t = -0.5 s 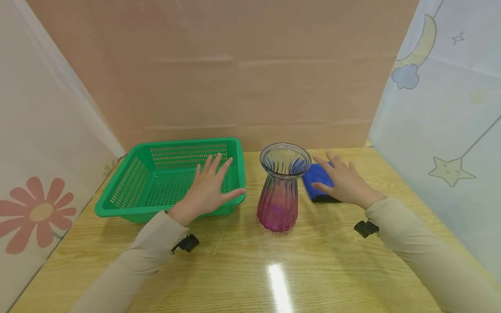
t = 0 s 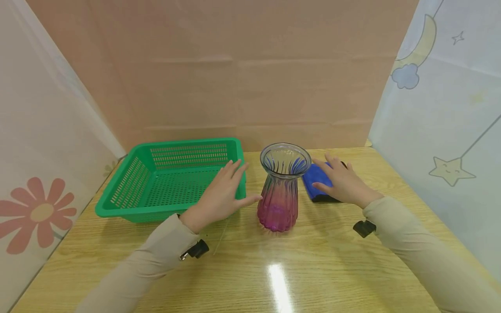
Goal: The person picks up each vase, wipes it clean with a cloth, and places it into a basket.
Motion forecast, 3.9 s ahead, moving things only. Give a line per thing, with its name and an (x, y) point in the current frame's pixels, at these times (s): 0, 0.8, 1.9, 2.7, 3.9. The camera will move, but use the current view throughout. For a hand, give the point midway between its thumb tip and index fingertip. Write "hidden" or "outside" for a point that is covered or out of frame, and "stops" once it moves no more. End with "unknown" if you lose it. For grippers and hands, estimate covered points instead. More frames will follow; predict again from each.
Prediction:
blue cloth with black trim: (321, 183) (321, 183) (321, 183) (329, 175) (319, 175)
left hand: (256, 180) (268, 194) (270, 197) (274, 188) (278, 187)
right hand: (319, 173) (316, 182) (313, 190) (323, 182) (327, 167)

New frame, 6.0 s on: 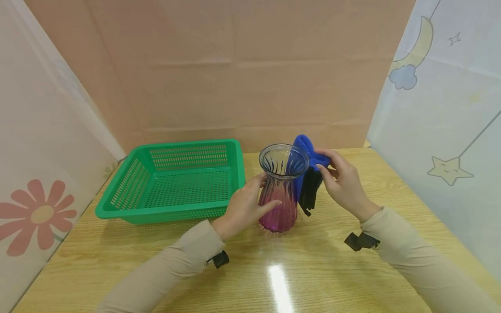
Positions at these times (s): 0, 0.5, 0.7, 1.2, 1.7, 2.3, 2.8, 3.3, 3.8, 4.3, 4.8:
blue cloth with black trim: (310, 172) (307, 176) (304, 184) (303, 187) (304, 190) (304, 195) (304, 199) (304, 199) (304, 195) (304, 188) (306, 183)
right hand: (323, 159) (317, 164) (311, 172) (309, 175) (309, 179) (308, 185) (307, 188) (308, 188) (309, 185) (310, 176) (313, 170)

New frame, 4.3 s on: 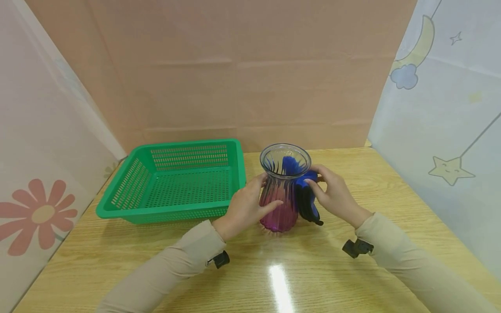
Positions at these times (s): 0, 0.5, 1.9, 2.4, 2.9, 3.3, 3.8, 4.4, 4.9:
blue cloth with black trim: (305, 188) (307, 183) (309, 177) (307, 182) (305, 188) (303, 193) (305, 198) (305, 198) (305, 193)
right hand: (311, 176) (314, 170) (319, 164) (313, 169) (310, 174) (310, 181) (308, 187) (308, 186) (311, 181)

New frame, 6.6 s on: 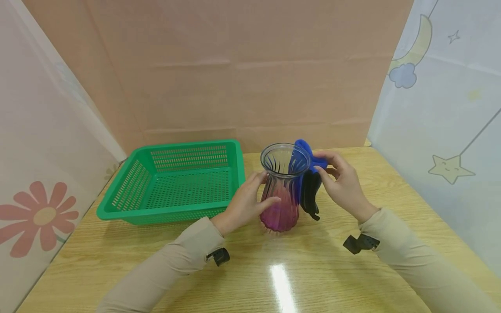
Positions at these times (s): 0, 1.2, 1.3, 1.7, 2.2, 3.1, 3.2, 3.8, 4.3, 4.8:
blue cloth with black trim: (310, 177) (305, 188) (305, 190) (305, 195) (306, 199) (305, 189) (305, 187) (307, 179) (307, 178) (305, 188)
right hand: (321, 163) (311, 175) (311, 177) (310, 182) (310, 185) (311, 175) (312, 173) (318, 165) (317, 165) (311, 175)

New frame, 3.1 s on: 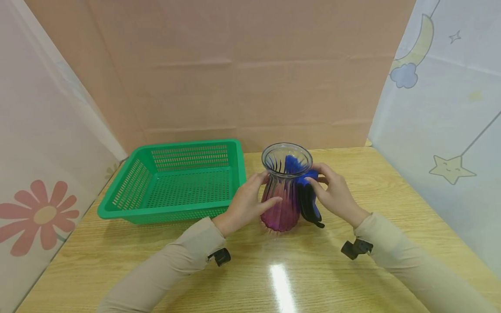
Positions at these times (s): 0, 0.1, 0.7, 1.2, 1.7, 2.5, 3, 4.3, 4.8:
blue cloth with black trim: (306, 189) (306, 187) (308, 179) (308, 178) (306, 188) (306, 196) (305, 197) (304, 189) (306, 182)
right hand: (312, 175) (313, 173) (319, 165) (318, 165) (312, 175) (310, 182) (307, 184) (309, 174) (313, 167)

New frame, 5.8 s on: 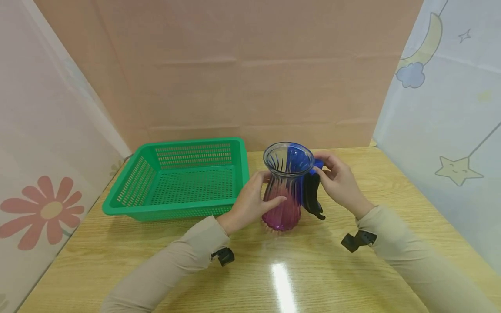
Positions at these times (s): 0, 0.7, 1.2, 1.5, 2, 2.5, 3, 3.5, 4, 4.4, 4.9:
blue cloth with black trim: (310, 178) (307, 185) (308, 192) (308, 195) (308, 196) (308, 187) (309, 181) (311, 176) (311, 176) (309, 182) (308, 189)
right hand: (319, 164) (313, 172) (312, 179) (311, 182) (312, 181) (313, 173) (317, 166) (321, 160) (320, 161) (315, 167) (312, 174)

